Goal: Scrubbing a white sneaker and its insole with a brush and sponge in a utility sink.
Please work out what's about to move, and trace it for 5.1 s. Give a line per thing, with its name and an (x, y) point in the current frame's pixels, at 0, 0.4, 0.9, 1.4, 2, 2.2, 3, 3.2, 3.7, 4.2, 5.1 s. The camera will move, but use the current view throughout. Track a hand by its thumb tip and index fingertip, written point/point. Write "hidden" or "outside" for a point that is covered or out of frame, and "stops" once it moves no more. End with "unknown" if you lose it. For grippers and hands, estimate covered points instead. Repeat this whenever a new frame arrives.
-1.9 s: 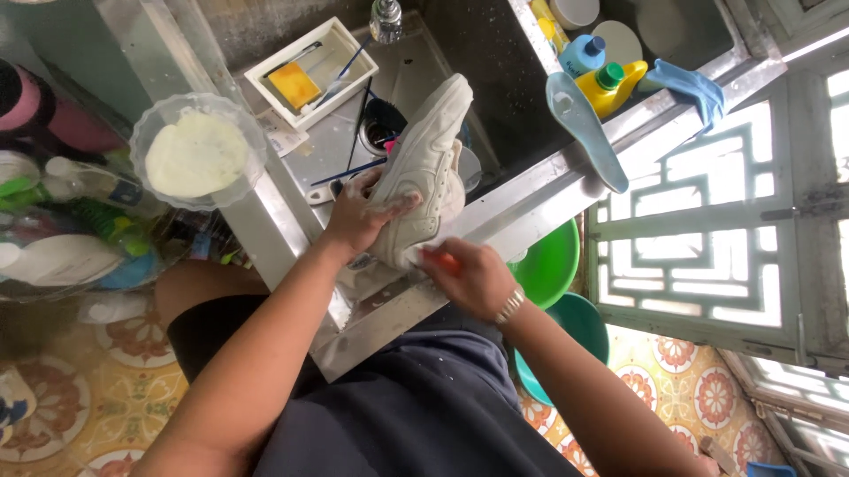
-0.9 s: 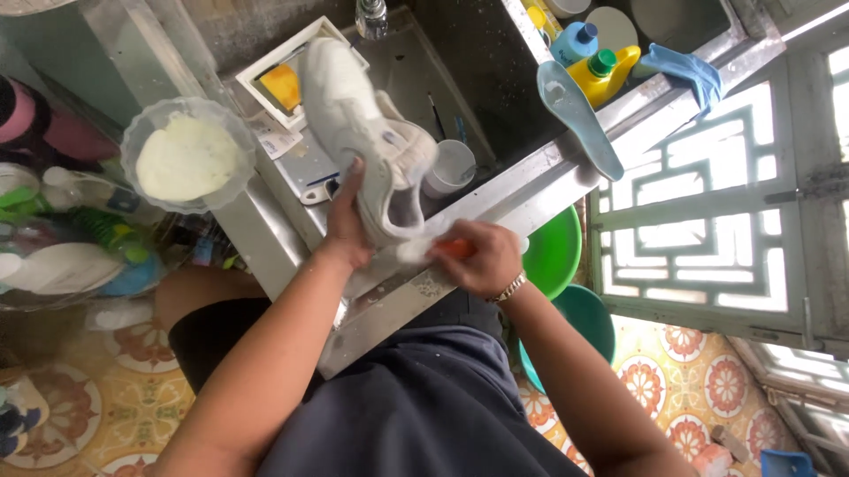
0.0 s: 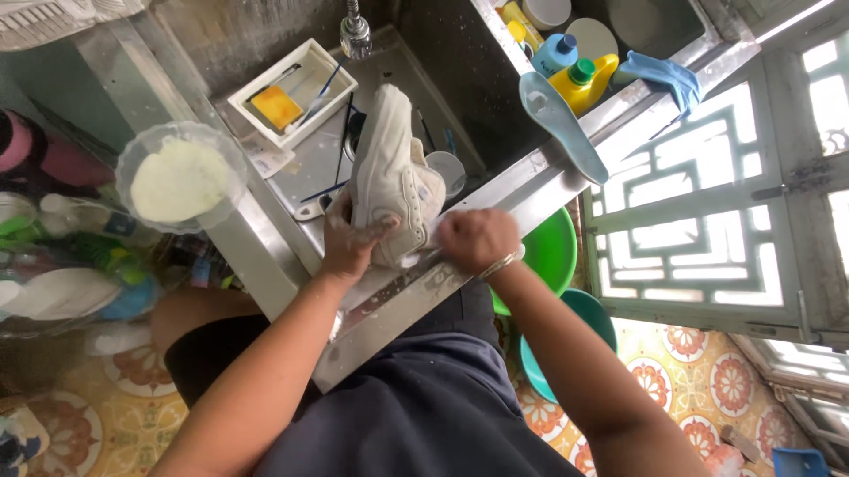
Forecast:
white sneaker: (394, 176) (378, 170) (370, 168) (365, 174) (378, 116) (378, 102) stops
orange and white brush: (438, 238) (424, 249) (405, 253) (624, 117) (608, 112) (540, 132) hidden hidden hidden hidden (322, 195)
blue-green insole: (561, 125) (561, 125) (561, 125) (570, 105) (561, 113) (494, 117) (283, 175) (278, 173) (290, 174) (321, 187) (444, 219)
pink scrub brush: (386, 151) (386, 151) (386, 151) (386, 151) (386, 151) (386, 151) (381, 173) (391, 156) (457, 164) (466, 159) (470, 217)
left hand: (399, 219)/(380, 185) (384, 204)/(368, 186) (378, 194)/(365, 182) (352, 158)/(367, 174) (357, 106)/(348, 129) (424, 144)/(428, 151) (308, 225)/(307, 212) (306, 226)/(305, 213) (314, 230)/(314, 214) (335, 241)/(324, 212) (445, 274)/(437, 245)
right hand: (440, 220)/(450, 236) (438, 232)/(445, 260) (417, 245)/(425, 255) (597, 132)/(620, 148) (576, 139)/(584, 139) (506, 156)/(511, 160) (370, 154)/(383, 154) (385, 139)/(388, 137) (455, 149)/(462, 144) (462, 145)/(465, 142) (469, 236)/(469, 199)

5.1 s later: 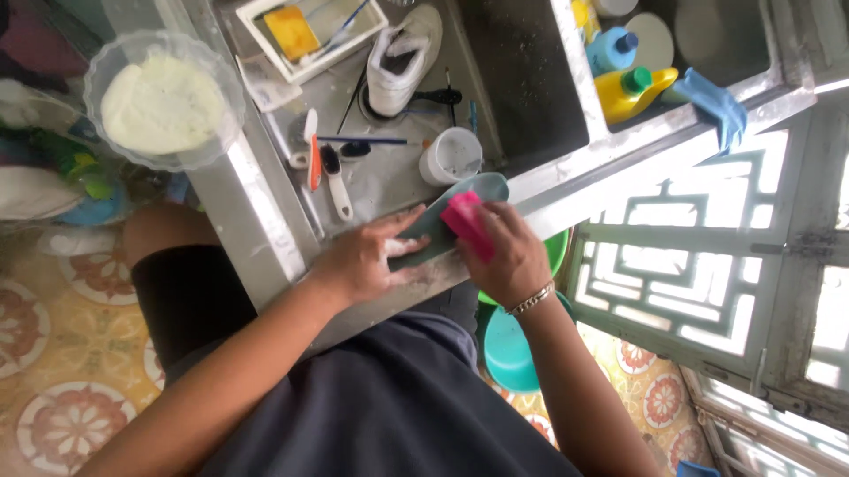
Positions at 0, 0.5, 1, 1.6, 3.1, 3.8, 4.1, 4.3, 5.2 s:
blue-green insole: (440, 223) (441, 226) (455, 223) (444, 220) (442, 227) (442, 226) (442, 226) (459, 218) (460, 211)
pink scrub brush: (468, 224) (483, 218) (444, 244) (453, 233) (457, 218) (460, 227) (469, 222) (441, 233) (432, 231)
left hand: (425, 275)/(425, 241) (420, 269)/(420, 205) (419, 264)/(419, 209) (421, 267)/(416, 232) (418, 272)/(416, 251) stops
right hand: (461, 243)/(472, 205) (467, 232)/(488, 197) (447, 250)/(458, 225) (450, 244)/(463, 220) (452, 232)/(475, 202) (460, 238)/(471, 217) (459, 232)/(474, 216) (448, 239)/(463, 216) (438, 237)/(454, 221)

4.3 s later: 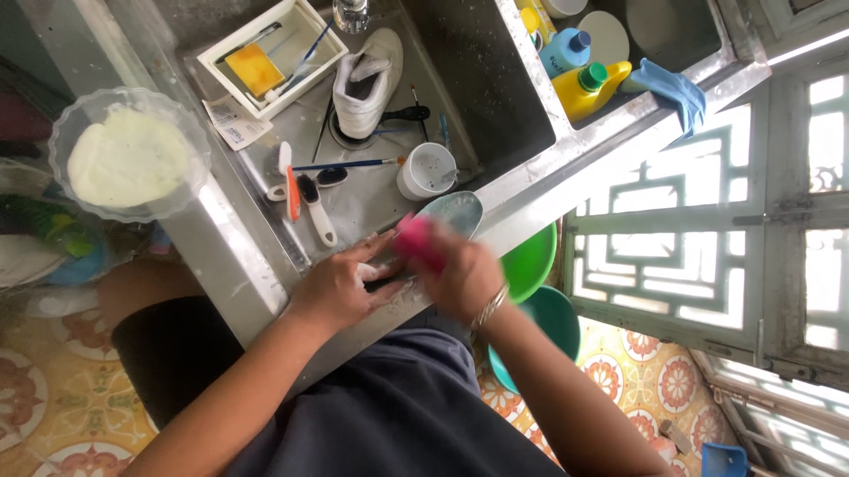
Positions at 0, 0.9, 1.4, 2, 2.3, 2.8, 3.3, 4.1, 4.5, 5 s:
blue-green insole: (432, 228) (433, 221) (417, 241) (421, 238) (421, 239) (414, 237) (429, 223) (417, 236) stops
pink scrub brush: (419, 245) (410, 245) (457, 218) (473, 211) (473, 213) (443, 236) (423, 248) (462, 197) (446, 207) (452, 206)
right hand: (426, 250)/(437, 225) (416, 250)/(429, 231) (441, 241)/(455, 221) (452, 233)/(467, 225) (449, 232)/(463, 225) (438, 246)/(444, 226) (419, 254)/(438, 226) (438, 215)/(452, 198) (425, 227)/(447, 204) (434, 218)/(451, 192)

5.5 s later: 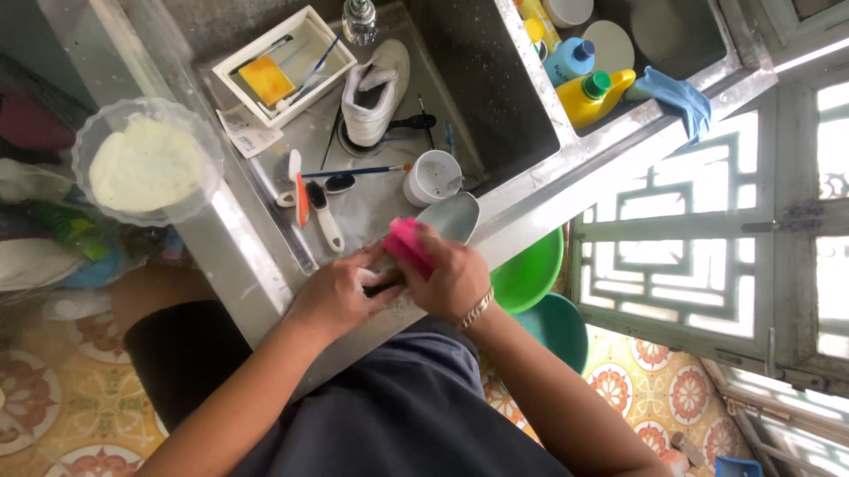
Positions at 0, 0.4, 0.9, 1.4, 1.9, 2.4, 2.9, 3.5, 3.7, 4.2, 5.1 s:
blue-green insole: (439, 227) (418, 250) (418, 252) (427, 249) (436, 237) (428, 246) (431, 236) (432, 233) (424, 242) (441, 225) (439, 230)
pink scrub brush: (410, 248) (430, 234) (445, 234) (474, 221) (423, 266) (479, 220) (421, 268) (423, 263) (480, 207) (421, 246) (406, 254)
right hand: (415, 252)/(431, 232) (427, 244)/(436, 224) (436, 248)/(449, 224) (460, 240)/(470, 213) (423, 272)/(435, 257) (456, 240)/(465, 223) (438, 280)/(442, 252) (423, 275)/(433, 249) (454, 230)/(469, 218) (419, 258)/(431, 229) (411, 260)/(424, 248)

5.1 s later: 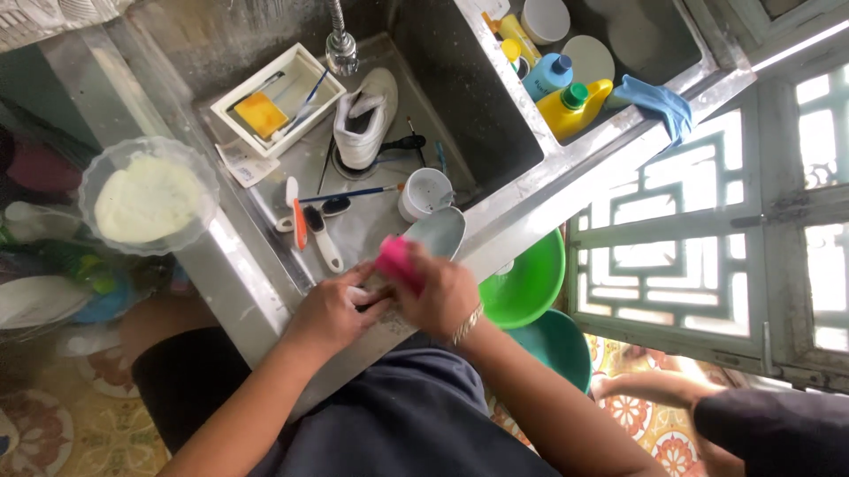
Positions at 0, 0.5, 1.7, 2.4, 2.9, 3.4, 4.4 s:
blue-green insole: (430, 240) (417, 255) (406, 266) (414, 255) (422, 243) (415, 241) (311, 209)
pink scrub brush: (399, 265) (462, 209) (432, 242) (464, 227) (416, 279) (440, 171) (470, 159)
left hand: (394, 305)/(391, 290) (398, 300)/(386, 276) (397, 303)/(389, 290) (395, 298)/(389, 287) (397, 298)/(386, 289) (420, 239)/(404, 223) (298, 226)/(264, 201)
right hand: (404, 271)/(417, 259) (435, 231)/(449, 220) (423, 250)/(436, 234) (444, 248)/(455, 226) (426, 291)/(428, 253) (427, 183)/(457, 168) (456, 182)/(475, 160)

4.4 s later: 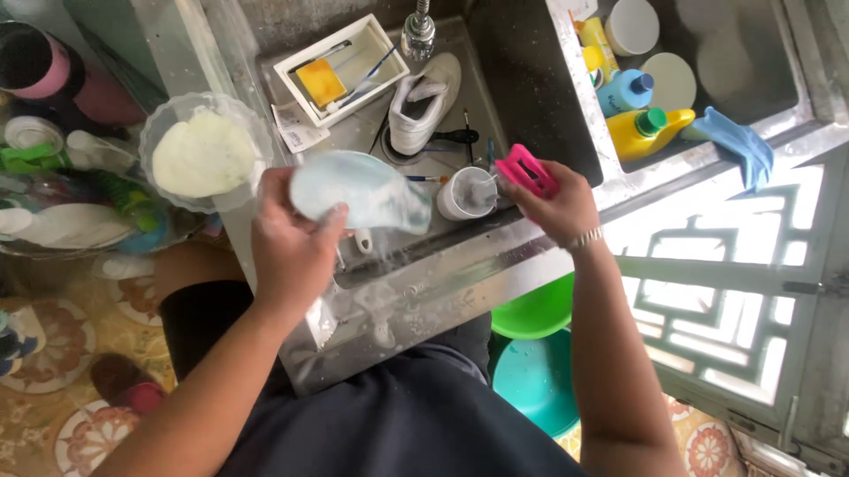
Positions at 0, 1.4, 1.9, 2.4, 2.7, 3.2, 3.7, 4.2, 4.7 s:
blue-green insole: (358, 193) (441, 276) (435, 276) (445, 267) (445, 270) (434, 282) (448, 270) (444, 273) (439, 275)
pink scrub brush: (525, 172) (497, 249) (465, 261) (520, 235) (515, 240) (451, 269) (511, 235) (498, 253) (474, 268)
left hand: (342, 208)/(315, 176) (415, 313)/(419, 279) (414, 310)/(416, 280) (413, 311)/(417, 281) (413, 313)/(416, 281) (416, 315)/(421, 283) (414, 312)/(418, 285) (413, 311)/(412, 290) (414, 312)/(417, 282)
right hand: (506, 193)/(530, 174) (473, 275)/(490, 255) (468, 266)/(484, 253) (496, 249)/(513, 247) (488, 256)/(506, 249) (445, 276)/(461, 258) (497, 245)/(516, 236) (479, 278)/(496, 251) (472, 276)/(493, 256)

